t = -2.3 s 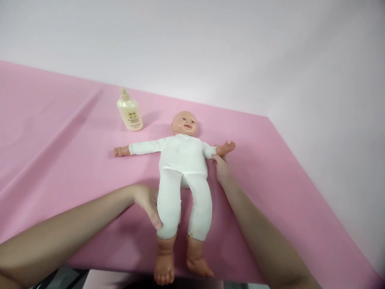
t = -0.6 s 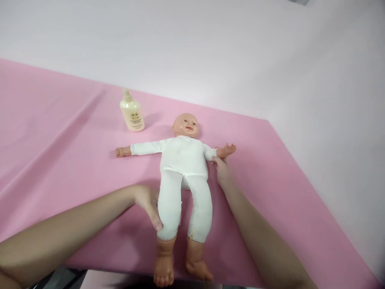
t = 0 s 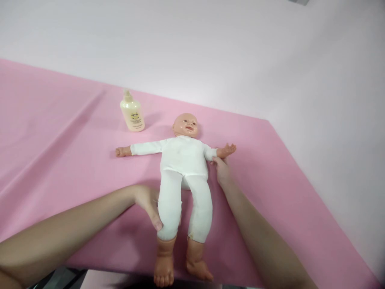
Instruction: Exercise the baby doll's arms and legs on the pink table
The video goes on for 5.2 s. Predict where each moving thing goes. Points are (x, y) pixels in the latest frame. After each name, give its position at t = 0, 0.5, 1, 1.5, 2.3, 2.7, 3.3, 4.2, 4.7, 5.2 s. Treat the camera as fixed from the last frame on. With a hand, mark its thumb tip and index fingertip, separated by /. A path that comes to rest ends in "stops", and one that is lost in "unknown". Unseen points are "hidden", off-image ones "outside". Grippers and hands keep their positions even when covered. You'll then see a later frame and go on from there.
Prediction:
left hand: (148, 238)/(176, 228) (149, 239)/(175, 229) (147, 241)/(173, 230) (149, 240)/(174, 230) (148, 239)/(176, 228) (146, 240)/(177, 228) (149, 239)/(176, 228) (155, 236)/(174, 227) unknown

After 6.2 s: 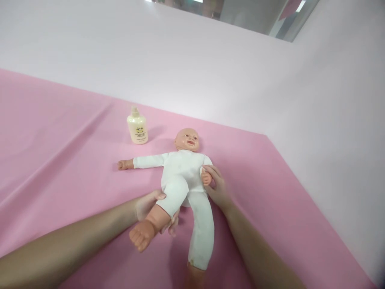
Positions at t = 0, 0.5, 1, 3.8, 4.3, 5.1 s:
left hand: (163, 192)/(166, 219) (123, 249)/(150, 263) (118, 262)/(151, 267) (140, 270)/(171, 256) (141, 271)/(171, 257) (143, 271)/(170, 257)
right hand: (204, 183)/(199, 168) (219, 167)/(226, 159) (228, 164)/(234, 157) (220, 167)/(224, 165) (220, 168)/(225, 161) (220, 168)/(226, 160)

